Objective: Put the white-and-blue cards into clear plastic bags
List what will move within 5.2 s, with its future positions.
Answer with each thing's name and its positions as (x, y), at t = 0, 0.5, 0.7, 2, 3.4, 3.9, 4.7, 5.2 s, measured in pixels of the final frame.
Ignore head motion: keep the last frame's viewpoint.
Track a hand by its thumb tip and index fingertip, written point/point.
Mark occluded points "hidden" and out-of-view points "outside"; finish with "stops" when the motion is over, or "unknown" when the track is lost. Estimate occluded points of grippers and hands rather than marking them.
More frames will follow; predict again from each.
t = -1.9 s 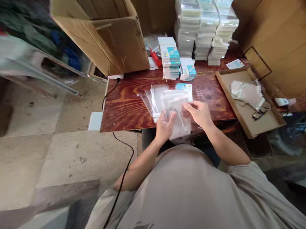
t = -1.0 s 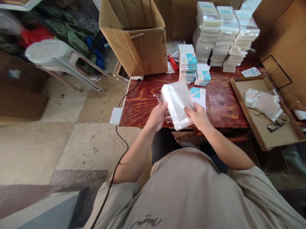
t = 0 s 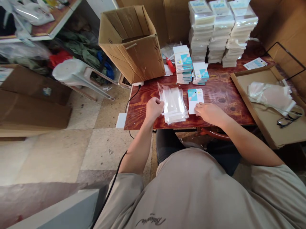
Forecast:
clear plastic bag: (165, 97) (166, 92) (170, 92) (159, 96) (188, 107) (217, 98) stops
white-and-blue card: (196, 100) (196, 97) (210, 90) (184, 108) (188, 107) (217, 96) stops
clear plastic bag: hidden hidden hidden hidden hidden hidden (167, 89) (163, 94)
white-and-blue card: hidden hidden (194, 98) (194, 98) (194, 98) (194, 98) (205, 94) (195, 104)
left hand: (163, 104)/(161, 104) (173, 97)/(171, 100) (178, 95)/(177, 98) (177, 103)/(176, 103) (189, 107)/(190, 107) (173, 104)/(165, 101) (171, 93)/(169, 99) (180, 99)/(178, 104)
right hand: (197, 113)/(197, 114) (205, 106)/(203, 110) (222, 94)/(222, 94) (193, 110)/(196, 117) (195, 120)/(196, 118) (223, 102)/(230, 98) (213, 100)/(211, 103) (209, 107)/(203, 110)

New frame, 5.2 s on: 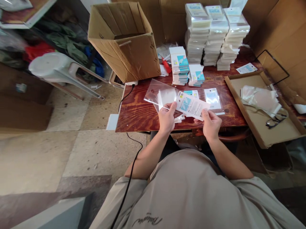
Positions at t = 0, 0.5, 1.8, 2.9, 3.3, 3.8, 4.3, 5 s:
clear plastic bag: (159, 95) (175, 102) (212, 101) stops
white-and-blue card: (192, 106) (188, 109) (212, 100) stops
clear plastic bag: hidden hidden hidden (159, 88) (157, 93) (159, 98) (158, 101) (164, 101)
white-and-blue card: (192, 95) (192, 95) (192, 95) (188, 115) (185, 108) (176, 108) (178, 113) (178, 112)
left hand: (176, 101)/(174, 106) (186, 110)/(186, 109) (165, 105)/(159, 104) (169, 96)/(168, 102) (176, 103)/(175, 106) (180, 111)/(183, 115) (170, 107)/(170, 107) (172, 107)/(173, 108)
right hand: (204, 109)/(199, 112) (193, 110)/(190, 109) (218, 106)/(223, 103) (201, 113)/(200, 116) (195, 115)/(192, 119) (186, 124)/(187, 116) (186, 119)/(187, 122) (188, 120)/(189, 125)

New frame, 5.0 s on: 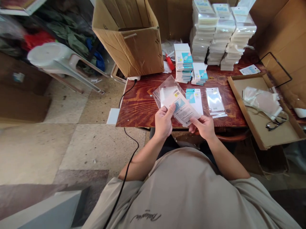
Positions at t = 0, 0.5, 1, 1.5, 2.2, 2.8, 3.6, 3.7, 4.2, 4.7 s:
clear plastic bag: (170, 96) (180, 102) (216, 101) (217, 98) stops
white-and-blue card: (182, 109) (180, 103) (216, 100) (217, 97) stops
clear plastic bag: hidden hidden hidden hidden (151, 85) (166, 94) (163, 90) (161, 91) (163, 93) (171, 96)
white-and-blue card: (194, 99) (194, 99) (194, 99) (194, 99) (208, 94) (199, 112) (201, 109) (200, 110) (203, 105) (189, 104)
left hand: (176, 104)/(176, 105) (183, 108)/(182, 107) (171, 102)/(162, 97) (169, 104)/(158, 98) (159, 96)/(152, 93) (175, 93)/(173, 100) (174, 95)/(171, 100) (172, 95)/(169, 100) (177, 98)/(174, 102) (183, 104)/(183, 103)
right hand: (190, 118)/(190, 123) (189, 115)/(192, 120) (219, 105)/(223, 100) (197, 113)/(197, 105) (212, 103)/(210, 106) (209, 111)/(206, 118) (210, 109)/(208, 118) (210, 109)/(208, 118) (211, 106)/(206, 113) (196, 120)/(197, 117)

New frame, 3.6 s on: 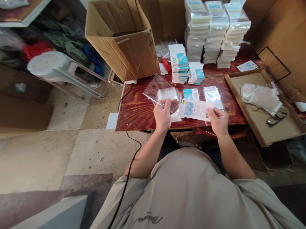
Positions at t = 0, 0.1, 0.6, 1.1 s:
clear plastic bag: (160, 92) (157, 93) (159, 96) (168, 98)
white-and-blue card: (196, 110) (195, 112) (196, 107) (183, 107)
left hand: (170, 96)/(168, 102) (169, 96)/(166, 102) (174, 99)/(171, 103) (180, 105)/(180, 104)
right hand: (208, 108)/(207, 117) (207, 109)/(207, 117) (208, 105)/(204, 113) (193, 121)/(195, 117)

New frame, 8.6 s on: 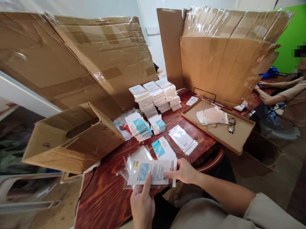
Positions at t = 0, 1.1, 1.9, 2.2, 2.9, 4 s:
clear plastic bag: (151, 172) (178, 139) (170, 150) stops
white-and-blue card: (150, 172) (177, 137) (170, 149) stops
clear plastic bag: hidden hidden (127, 167) (124, 168) (125, 180) (115, 182)
white-and-blue card: (163, 151) (163, 151) (163, 151) (163, 151) (163, 151) (161, 167)
left hand: (148, 173)/(147, 171) (142, 168)/(135, 169) (124, 177)/(128, 176) (128, 169)/(132, 171) (134, 172)/(133, 176) (126, 174)/(132, 172)
right hand: (165, 178)/(167, 174) (186, 142)/(188, 139) (167, 172)/(164, 171) (169, 170)/(164, 171) (170, 166)/(167, 173) (159, 161)/(167, 161)

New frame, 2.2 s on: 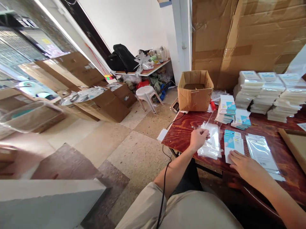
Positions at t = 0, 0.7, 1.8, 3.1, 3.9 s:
clear plastic bag: (207, 127) (204, 135) (202, 130) (218, 140) (260, 150)
white-and-blue card: (234, 145) (234, 145) (228, 152) (219, 140) (259, 149)
left hand: (208, 130)/(209, 133) (212, 135)/(210, 137) (212, 133)/(213, 134) (216, 141)/(213, 142) (208, 137)/(201, 131)
right hand: (234, 162)/(227, 157) (237, 161)/(228, 161) (244, 149)/(246, 155) (228, 153)/(232, 162) (270, 157)/(278, 158)

